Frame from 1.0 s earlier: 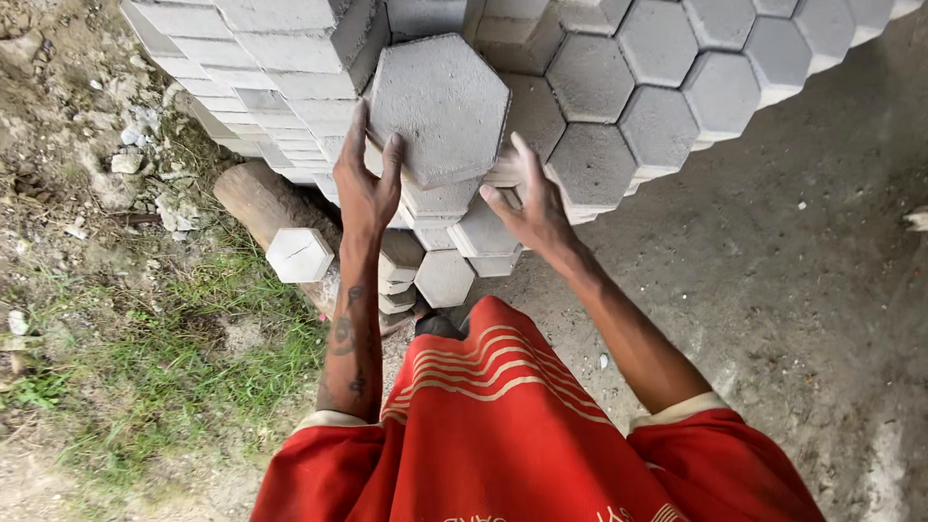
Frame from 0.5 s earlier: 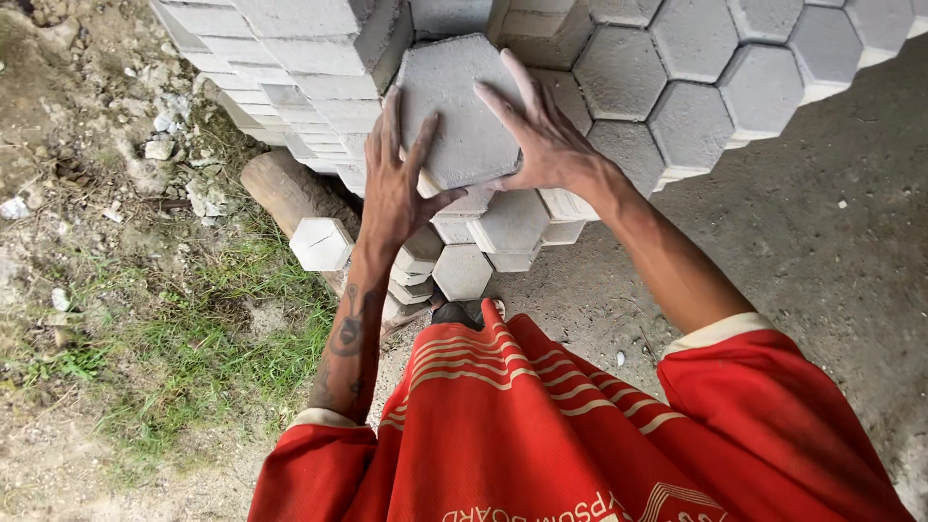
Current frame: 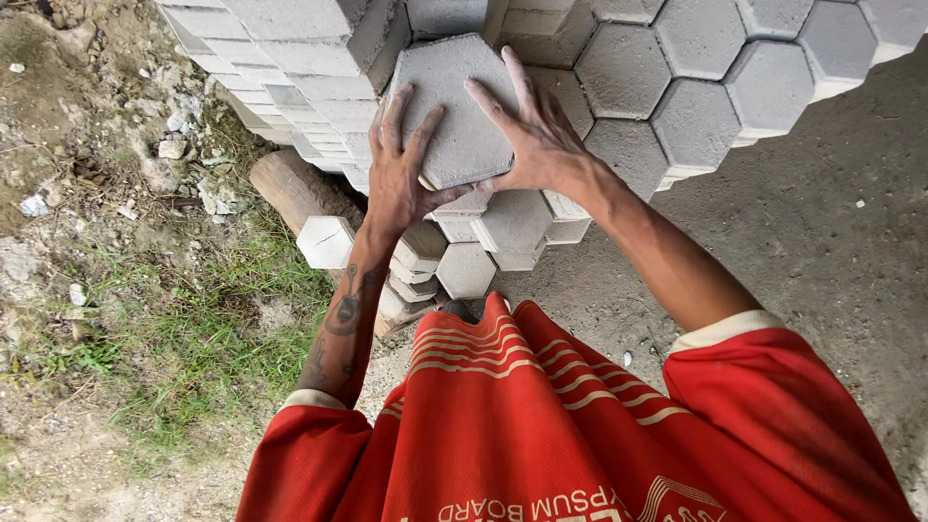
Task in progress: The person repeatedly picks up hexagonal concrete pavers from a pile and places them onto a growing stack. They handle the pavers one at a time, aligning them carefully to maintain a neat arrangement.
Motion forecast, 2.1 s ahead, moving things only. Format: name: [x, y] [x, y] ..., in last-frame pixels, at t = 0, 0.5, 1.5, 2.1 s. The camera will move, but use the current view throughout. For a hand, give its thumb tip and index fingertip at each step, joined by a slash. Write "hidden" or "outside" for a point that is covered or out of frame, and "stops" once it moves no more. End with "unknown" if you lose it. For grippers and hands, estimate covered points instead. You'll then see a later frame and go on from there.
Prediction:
gray hexagonal concrete paver: [454, 110] [460, 131] [465, 171] [548, 303]
left hand: [474, 192]/[441, 106] [481, 203]/[436, 122] [482, 238]/[454, 166] [552, 351]/[541, 304]
right hand: [481, 196]/[470, 79] [484, 207]/[478, 100] [490, 245]/[490, 151] [564, 352]/[560, 294]

